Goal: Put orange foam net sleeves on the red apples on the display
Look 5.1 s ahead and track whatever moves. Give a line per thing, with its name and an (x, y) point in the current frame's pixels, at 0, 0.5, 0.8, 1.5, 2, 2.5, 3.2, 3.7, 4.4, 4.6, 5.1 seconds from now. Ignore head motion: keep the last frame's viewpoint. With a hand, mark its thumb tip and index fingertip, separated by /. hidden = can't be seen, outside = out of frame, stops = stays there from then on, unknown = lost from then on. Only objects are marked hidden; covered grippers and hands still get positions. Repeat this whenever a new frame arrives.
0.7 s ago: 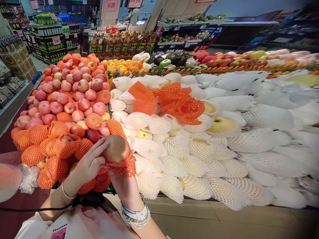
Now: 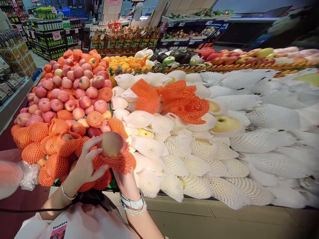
red apple: (111, 145) (92, 145) (93, 146) (94, 143) (97, 144) (97, 149) (97, 157) (98, 164) (101, 156) (104, 158) (109, 158)
orange foam net sleeve: (116, 161) (102, 152) (100, 149) (96, 144) (98, 144) (97, 149) (100, 172) (101, 174) (102, 159) (104, 160) (109, 162)
left hand: (105, 164)/(104, 149) (88, 149)/(80, 130) (84, 150)/(82, 134) (81, 139)/(84, 131) (84, 141)/(88, 137) (84, 144)/(88, 141) (85, 154)/(89, 142) (86, 153)/(93, 148) (84, 138)/(87, 143) (90, 138)/(92, 143) (95, 151)/(93, 155)
right hand: (115, 154)/(114, 149) (107, 169)/(101, 168) (110, 162)/(103, 170) (98, 153)/(98, 145) (87, 158)/(103, 132) (92, 164)/(103, 144) (111, 147)/(111, 154) (110, 144)/(113, 155) (116, 177)/(109, 136) (99, 178)/(111, 136) (107, 168)/(113, 144)

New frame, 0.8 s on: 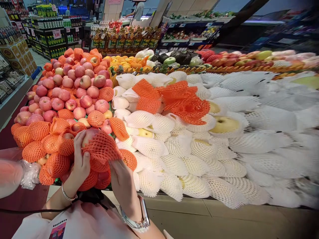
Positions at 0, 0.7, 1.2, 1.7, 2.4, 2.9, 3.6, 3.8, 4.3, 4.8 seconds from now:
red apple: (95, 145) (96, 142) (99, 143) (99, 148) (99, 156) (100, 163) (103, 155) (106, 158) (111, 157) (112, 158)
orange foam net sleeve: (102, 148) (98, 143) (100, 143) (99, 148) (102, 171) (103, 173) (104, 158) (106, 159) (111, 161) (111, 162)
left hand: (86, 149)/(83, 133) (82, 138)/(86, 130) (85, 141)/(89, 136) (85, 143)/(90, 140) (87, 153)/(90, 141) (88, 152)/(95, 148) (85, 137)/(89, 142) (92, 137)/(94, 142) (97, 150)/(95, 155) (96, 151)/(95, 153)
right hand: (112, 161)/(105, 169) (100, 153)/(101, 144) (88, 157)/(105, 132) (94, 163)/(104, 143) (113, 147)/(113, 153) (112, 144)/(115, 154) (119, 177)/(111, 135) (101, 177)/(113, 136) (109, 167)/(115, 144) (108, 168)/(116, 144)

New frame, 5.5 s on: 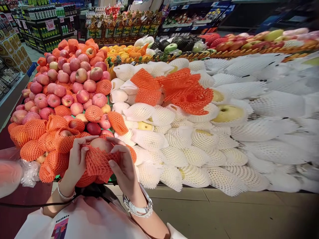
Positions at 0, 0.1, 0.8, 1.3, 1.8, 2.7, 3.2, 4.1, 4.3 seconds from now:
red apple: (101, 153) (100, 154) (98, 146) (98, 144) (112, 132) (109, 138) (112, 140) (91, 136) (88, 133)
orange foam net sleeve: (100, 162) (99, 163) (98, 150) (98, 147) (112, 132) (108, 138) (111, 140) (91, 136) (88, 133)
left hand: (86, 144)/(90, 145) (86, 145)/(90, 144) (84, 134)/(87, 133) (86, 126)/(86, 131) (89, 116)/(97, 125) (97, 118)/(92, 131) (97, 121)/(94, 132) (85, 152)/(79, 123) (77, 142)/(86, 129)
right hand: (108, 158)/(109, 153) (108, 155)/(109, 157) (107, 132)/(110, 135) (105, 124)/(102, 128) unknown

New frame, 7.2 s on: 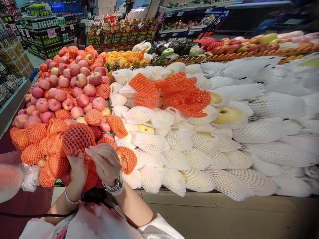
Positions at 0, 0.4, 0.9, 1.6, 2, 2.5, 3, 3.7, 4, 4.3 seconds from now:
red apple: (81, 141) (89, 146) (107, 145) (113, 145) (114, 143) (120, 148) (118, 148) (107, 151) (105, 150) (93, 134)
orange foam net sleeve: (78, 140) (87, 147) (107, 144) (113, 143) (114, 142) (121, 147) (118, 147) (107, 151) (104, 149) (89, 135)
right hand: (93, 154)/(88, 148) (93, 172)/(104, 136) (121, 153)/(113, 130) (113, 160)/(113, 138) (110, 156)/(117, 134) (106, 158)/(124, 139) (110, 159)/(126, 138) (95, 163)/(114, 138) (97, 158)/(114, 138) (96, 142)/(98, 127)

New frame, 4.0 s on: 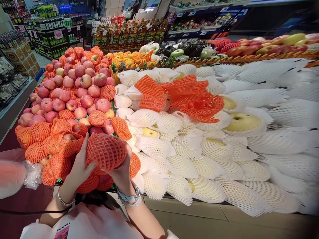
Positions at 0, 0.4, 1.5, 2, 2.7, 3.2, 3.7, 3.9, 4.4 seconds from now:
red apple: (107, 152) (96, 136) (103, 134) (103, 133) (101, 134) stops
orange foam net sleeve: (107, 152) (90, 138) (106, 135) (106, 134) (100, 136) stops
orange foam net sleeve: (151, 93) (151, 93) (151, 93) (151, 93) (153, 77) (107, 147) (91, 148) (94, 147) (98, 155)
left hand: (98, 158)/(83, 132) (91, 147)/(87, 123) (103, 142)/(99, 124) (102, 141)/(98, 123) (90, 147)/(87, 130) (87, 137)/(85, 124) (77, 138)/(72, 135) (77, 140)/(71, 140) (86, 148)/(83, 148)
right hand: (99, 160)/(117, 140) (98, 143)/(101, 128) (105, 142)/(105, 122) (103, 142)/(103, 125) (155, 72)/(155, 76) (118, 142)/(108, 146) (103, 167)/(103, 168) (106, 157)/(103, 157) (115, 158)/(111, 158)

